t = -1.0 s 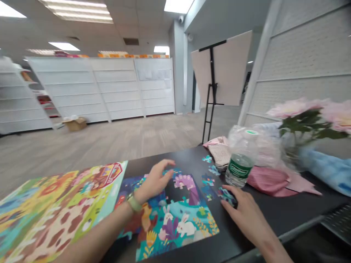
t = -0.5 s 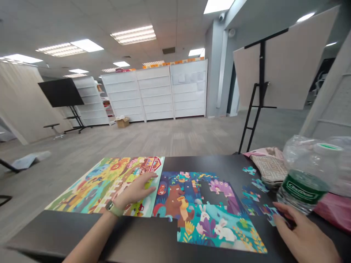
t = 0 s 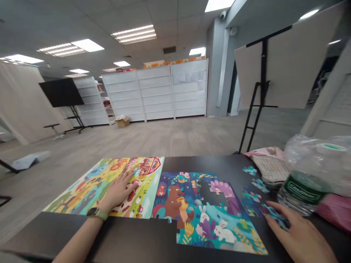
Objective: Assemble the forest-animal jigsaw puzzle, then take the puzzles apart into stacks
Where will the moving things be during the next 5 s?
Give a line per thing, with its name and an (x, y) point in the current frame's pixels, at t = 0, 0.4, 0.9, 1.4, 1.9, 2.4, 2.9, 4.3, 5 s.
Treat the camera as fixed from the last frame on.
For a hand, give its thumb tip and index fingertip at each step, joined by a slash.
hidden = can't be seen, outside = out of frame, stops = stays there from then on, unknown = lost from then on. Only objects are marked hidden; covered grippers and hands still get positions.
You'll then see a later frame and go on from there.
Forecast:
light blue leaf-pattern edge puzzle piece: (275, 215) (278, 215) (254, 203) (192, 200) (182, 204) (165, 216) (152, 212) (155, 224) (155, 224)
left hand: (135, 184)/(133, 174) (176, 200)/(183, 195) (198, 202)/(202, 205) (191, 199)/(197, 191) (178, 201)/(176, 202) (157, 211)/(157, 218) (150, 245)/(156, 217) (151, 262)/(155, 245) (150, 261)/(158, 236)

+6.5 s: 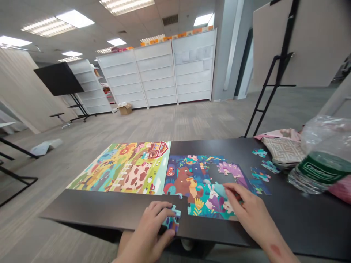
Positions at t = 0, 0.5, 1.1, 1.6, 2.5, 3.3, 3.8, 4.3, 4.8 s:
light blue leaf-pattern edge puzzle piece: (172, 219) (172, 217) (175, 223) (174, 225) (181, 205) stops
light blue leaf-pattern corner puzzle piece: (270, 167) (270, 167) (270, 167) (270, 167) (270, 167) (270, 167) (270, 167) (270, 167) (278, 183)
left hand: (172, 229)/(178, 218) (164, 240)/(175, 201) (168, 240)/(178, 220) (172, 238)/(180, 217) (179, 214)/(187, 216) (182, 220)/(189, 210) (184, 227)/(191, 210) unknown
right hand: (227, 190)/(223, 190) (227, 191)/(223, 189) (227, 190)/(223, 189) (228, 190)/(223, 189) (228, 190)/(222, 190) (228, 190)/(222, 190) (228, 189)/(222, 188) (270, 186)/(257, 182) (288, 196)/(274, 178)

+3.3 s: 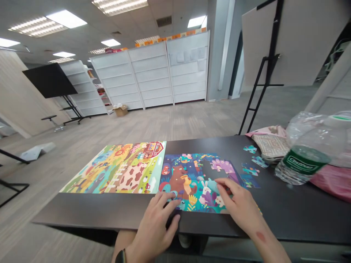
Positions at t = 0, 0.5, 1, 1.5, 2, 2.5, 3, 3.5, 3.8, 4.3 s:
light blue leaf-pattern corner puzzle piece: (260, 161) (260, 161) (260, 161) (266, 177) (273, 183) (170, 199) (160, 199) (163, 202) stops
left hand: (176, 215)/(183, 205) (178, 222)/(185, 206) unknown
right hand: (219, 185)/(214, 185) (219, 184)/(214, 184) (257, 179)/(245, 176) (275, 188)/(262, 172) (268, 183)/(271, 178) (179, 206)/(178, 206) (194, 199)/(192, 193) (207, 195)/(206, 195) (207, 196)/(205, 195) (205, 197)/(203, 198)

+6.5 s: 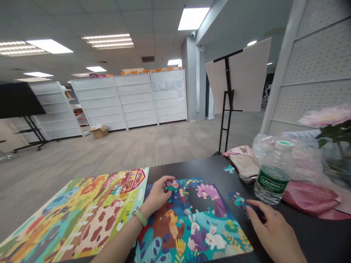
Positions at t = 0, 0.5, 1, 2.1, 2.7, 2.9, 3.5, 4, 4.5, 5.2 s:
teal and pink puzzle piece: (172, 186) (175, 188) (209, 195) (208, 202) (209, 204) (210, 205) (211, 208) hidden hidden hidden
dark blue corner puzzle piece: hidden hidden hidden hidden hidden hidden hidden hidden (249, 214) (218, 208)
left hand: (170, 192)/(175, 180) (178, 188)/(179, 190) (213, 194)/(207, 196) (212, 206)/(210, 195) (211, 208)/(215, 206) (212, 209)/(217, 205) (209, 208)/(217, 204) (224, 227)/(219, 200) (220, 224)/(219, 200) (212, 201)/(207, 197)
right hand: (248, 207)/(246, 203) (242, 207)/(239, 203) (246, 208)/(240, 203) (245, 208)/(239, 204) (244, 209)/(239, 204) (244, 208)/(239, 204) (244, 209)/(239, 205) (256, 213)/(247, 201) (253, 217)/(251, 204) (228, 213)/(225, 202)

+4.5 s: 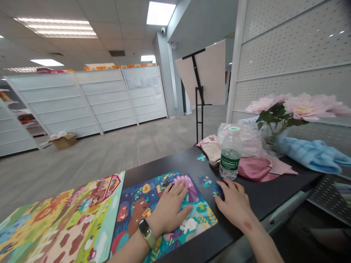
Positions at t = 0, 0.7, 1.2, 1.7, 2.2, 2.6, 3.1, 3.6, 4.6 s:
dark blue corner puzzle piece: (218, 192) (191, 194) (163, 171) (180, 167) (179, 171) (179, 170) (182, 171) stops
turquoise puzzle piece: (201, 157) (201, 157) (201, 157) (201, 157) (201, 157) (201, 157) (201, 157) (201, 158) (155, 194)
left hand: (192, 207)/(191, 187) (183, 190)/(179, 187) (161, 170)/(159, 171) (180, 165)/(181, 165) (181, 170)/(181, 168) (181, 170)/(182, 170) (185, 166)/(186, 168) (204, 157)/(203, 154) (151, 197)/(152, 185)
right hand: (219, 194)/(217, 183) (197, 197)/(195, 187) (206, 188)/(204, 185) (207, 189)/(202, 187) (204, 189)/(200, 188) (204, 190)/(200, 188) (211, 189)/(205, 188) (219, 185)/(213, 179) (203, 186)/(205, 178)

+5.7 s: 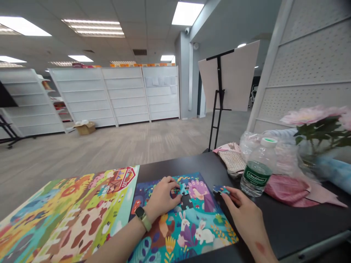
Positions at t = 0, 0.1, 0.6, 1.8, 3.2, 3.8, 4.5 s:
turquoise puzzle piece: (182, 190) (182, 190) (182, 190) (186, 203) stops
navy puzzle piece with teal and pink marks: (221, 190) (221, 190) (221, 191) (219, 191) (175, 184) (176, 193) (177, 188)
left hand: (180, 196)/(182, 190) (180, 196)/(182, 190) (179, 195)/(181, 189) (182, 208)/(186, 203) (178, 190)/(177, 178) (169, 192)/(181, 184) (176, 195)/(179, 182)
right hand: (224, 194)/(224, 190) (224, 194)/(224, 190) (223, 194)/(223, 190) (223, 194)/(222, 191) (209, 202)/(203, 195) (208, 200)/(203, 199) (207, 200)/(203, 199)

